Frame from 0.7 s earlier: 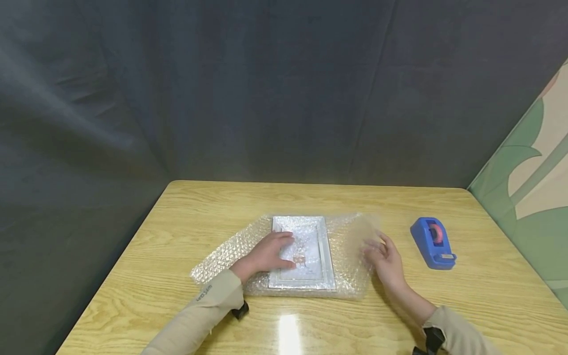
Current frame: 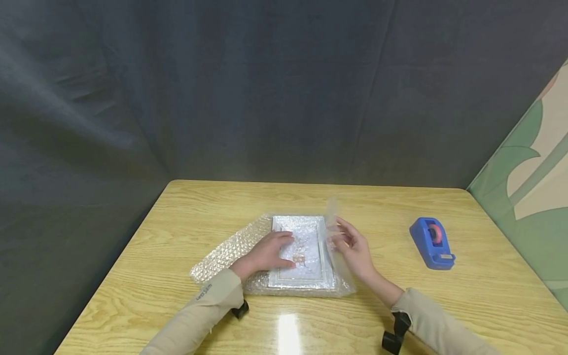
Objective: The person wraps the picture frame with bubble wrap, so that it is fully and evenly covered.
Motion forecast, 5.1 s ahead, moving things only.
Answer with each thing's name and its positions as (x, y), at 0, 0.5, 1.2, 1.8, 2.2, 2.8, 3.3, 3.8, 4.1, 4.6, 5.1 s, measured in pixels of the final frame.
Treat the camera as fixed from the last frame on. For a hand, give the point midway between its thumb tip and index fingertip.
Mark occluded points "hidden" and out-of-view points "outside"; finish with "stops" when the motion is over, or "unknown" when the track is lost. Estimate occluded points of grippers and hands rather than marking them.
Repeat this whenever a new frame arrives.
right hand: (341, 229) (323, 236) (311, 244) (308, 251) (308, 252) (310, 252) (327, 260) (321, 258) (314, 247) stops

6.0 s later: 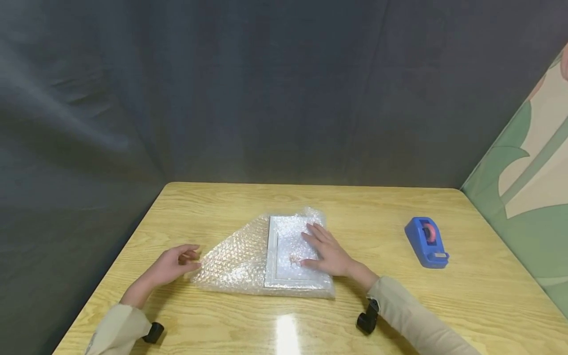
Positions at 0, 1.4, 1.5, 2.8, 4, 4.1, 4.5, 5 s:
clear bubble wrap sheet: (284, 254) (285, 255) (286, 254) (293, 255) stops
left hand: (207, 256) (230, 241) (238, 241) (305, 270) (264, 242) (267, 245) (276, 244) (286, 249)

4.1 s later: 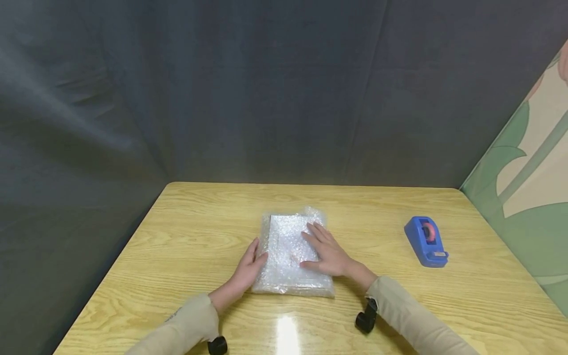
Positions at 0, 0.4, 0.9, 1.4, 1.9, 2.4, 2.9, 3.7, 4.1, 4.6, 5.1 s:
left hand: (268, 244) (276, 243) (286, 247) (281, 249) (288, 251) (289, 243) (297, 243) unknown

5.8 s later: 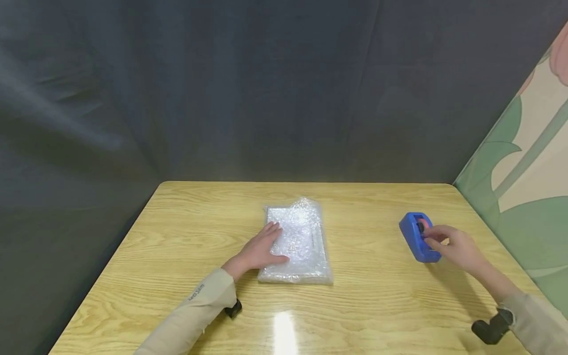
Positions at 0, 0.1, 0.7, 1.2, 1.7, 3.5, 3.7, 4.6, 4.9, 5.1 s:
strip of clear tape: hidden hidden hidden (429, 242) (433, 242) (438, 266) (438, 264) (437, 253) stops
right hand: (432, 238) (438, 239) (438, 248) (440, 248) (446, 248) (450, 288) unknown

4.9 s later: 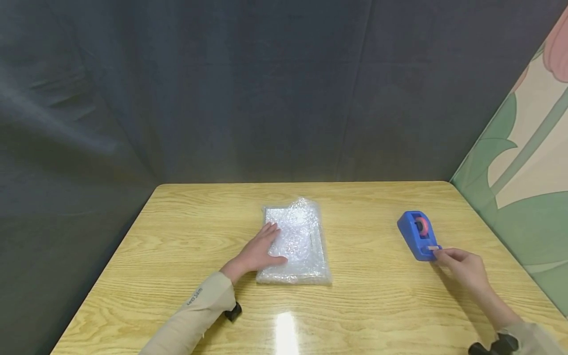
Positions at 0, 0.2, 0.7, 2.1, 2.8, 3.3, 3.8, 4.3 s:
strip of clear tape: (435, 250) (435, 251) (437, 255) (309, 231) (290, 228) (295, 229) stops
right hand: (444, 255) (443, 256) (444, 256) (317, 231) (297, 228) (302, 228) stops

